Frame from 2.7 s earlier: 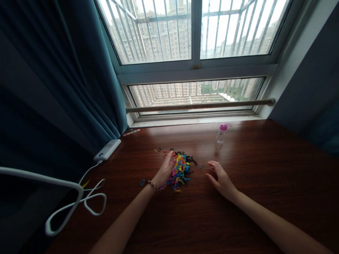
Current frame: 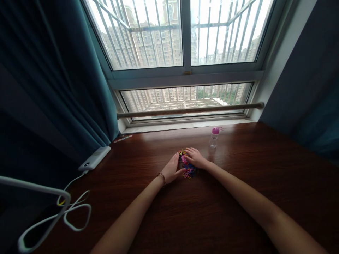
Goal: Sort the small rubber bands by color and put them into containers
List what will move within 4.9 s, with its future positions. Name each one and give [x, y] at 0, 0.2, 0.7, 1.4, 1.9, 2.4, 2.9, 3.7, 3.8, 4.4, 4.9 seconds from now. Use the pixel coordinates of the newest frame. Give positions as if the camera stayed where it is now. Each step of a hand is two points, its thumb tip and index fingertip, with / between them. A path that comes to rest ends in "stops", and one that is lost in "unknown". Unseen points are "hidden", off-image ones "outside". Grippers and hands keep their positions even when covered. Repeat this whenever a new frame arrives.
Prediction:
pile of multicolored rubber bands: [187, 164] [186, 160] [189, 161] [190, 164] [186, 167] [182, 164] [185, 159] [188, 158] [189, 159] [188, 157] [191, 157]
left hand: [185, 170]/[181, 154] [188, 180]/[184, 154] [178, 162]/[180, 153] [180, 164]/[183, 158] [174, 157]/[175, 152] [175, 157]/[174, 151] [177, 160]/[178, 160] [189, 160]/[182, 149] [188, 155]/[183, 146] [193, 183]/[197, 183] [183, 167]/[182, 155]
right hand: [184, 157]/[183, 150] [183, 176]/[181, 159] [196, 161]/[197, 152] [198, 160]/[192, 159] [184, 160]/[180, 159] [190, 171]/[182, 166] [196, 153]/[192, 148] [192, 161]/[188, 152] [192, 160]/[188, 151] [198, 148]/[193, 149] [203, 144]/[198, 150]

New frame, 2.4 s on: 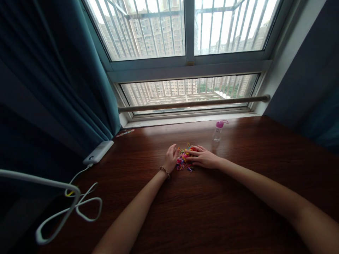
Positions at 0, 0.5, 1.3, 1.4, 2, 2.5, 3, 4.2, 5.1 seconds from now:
pile of multicolored rubber bands: [186, 157] [189, 153] [192, 151] [193, 153] [193, 151] stops
left hand: [178, 150]/[177, 145] [181, 153]/[181, 154] [192, 154]/[185, 143] [192, 148]/[186, 140] [197, 175]/[201, 176] [187, 160]/[186, 149] [186, 159]/[185, 150] [180, 153]/[180, 151] [180, 153]/[181, 153]
right hand: [194, 164]/[186, 160] [200, 147]/[196, 142] [196, 155]/[192, 146] [196, 153]/[192, 145] [201, 141]/[197, 143] [207, 138]/[202, 143] [204, 139]/[199, 144] [209, 151]/[206, 150] [212, 147]/[209, 147]

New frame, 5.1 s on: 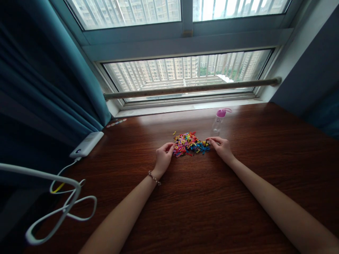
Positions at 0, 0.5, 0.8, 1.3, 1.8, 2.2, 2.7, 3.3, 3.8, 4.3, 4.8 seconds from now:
small clump of black rubber bands: [208, 141] [209, 141] [210, 140] [199, 150] [187, 191] stops
left hand: [175, 146]/[176, 145] [175, 146]/[176, 146] [175, 146]/[176, 146] [166, 143]/[166, 142] [184, 159]/[185, 160] [180, 154]/[183, 153] [177, 150]/[178, 151] [180, 152]/[180, 150] [179, 151]/[180, 150] [178, 150]/[177, 149] [186, 165]/[189, 166]
right hand: [211, 140]/[207, 140] [210, 140]/[210, 139] [211, 138]/[213, 138] [202, 152]/[199, 152] [196, 159]/[192, 160] [195, 157]/[194, 159] [198, 153]/[197, 154] [198, 154]/[196, 153] [197, 154]/[194, 154] [187, 172]/[187, 172] [204, 143]/[201, 139]

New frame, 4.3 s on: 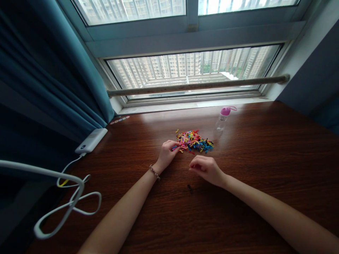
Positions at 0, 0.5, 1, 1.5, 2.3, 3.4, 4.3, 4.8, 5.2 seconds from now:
black rubber band: hidden [192, 162] [195, 171] stops
black rubber band: hidden hidden hidden hidden [198, 156] hidden [197, 190] stops
left hand: [182, 148]/[181, 147] [190, 163]/[193, 164] [176, 142]/[176, 136] [176, 143]/[179, 143] [170, 140]/[170, 140] [174, 142]/[175, 142] [179, 145]/[182, 143] [179, 146]/[182, 140] [171, 143]/[171, 138]
right hand: [191, 170]/[190, 170] [208, 141]/[205, 137] [211, 141]/[205, 136] [209, 144]/[203, 138] [199, 154]/[198, 152] [191, 169]/[188, 168] [196, 161]/[195, 163] [199, 153]/[194, 146] [202, 149]/[200, 142]

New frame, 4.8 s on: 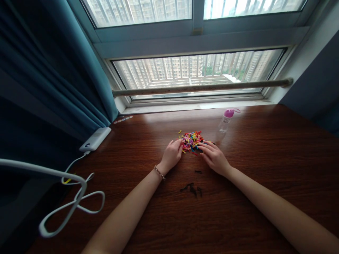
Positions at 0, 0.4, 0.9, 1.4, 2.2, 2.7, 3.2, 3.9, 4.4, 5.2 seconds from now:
left hand: [183, 146]/[186, 141] [175, 143]/[175, 139] [183, 147]/[185, 143] [177, 143]/[177, 141] [179, 143]/[179, 141] [179, 143]/[179, 142] [188, 151]/[188, 151] [197, 165]/[198, 166] [172, 143]/[176, 142] [175, 141]/[175, 138]
right hand: [202, 154]/[197, 147] [205, 150]/[203, 144] [208, 147]/[206, 139] [207, 146]/[206, 141] [207, 147]/[203, 138] [208, 145]/[205, 140] [213, 142]/[207, 139] [216, 139]/[215, 139] [197, 175]/[194, 172] [218, 139]/[214, 137]

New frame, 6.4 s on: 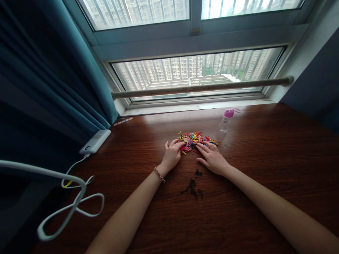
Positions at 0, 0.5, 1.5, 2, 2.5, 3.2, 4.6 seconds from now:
pale pink rubber band: hidden hidden hidden [180, 141] [198, 155] [209, 163] hidden
left hand: [180, 149]/[187, 144] [176, 147]/[181, 142] [178, 150]/[185, 148] [177, 148]/[183, 144] [191, 156]/[194, 154] [200, 168]/[203, 170] [176, 148]/[182, 143]
right hand: [198, 160]/[195, 146] [206, 148]/[202, 139] [210, 146]/[203, 141] [225, 142]/[221, 139] [220, 139]/[221, 132] [223, 136]/[220, 136] [206, 161]/[204, 163]

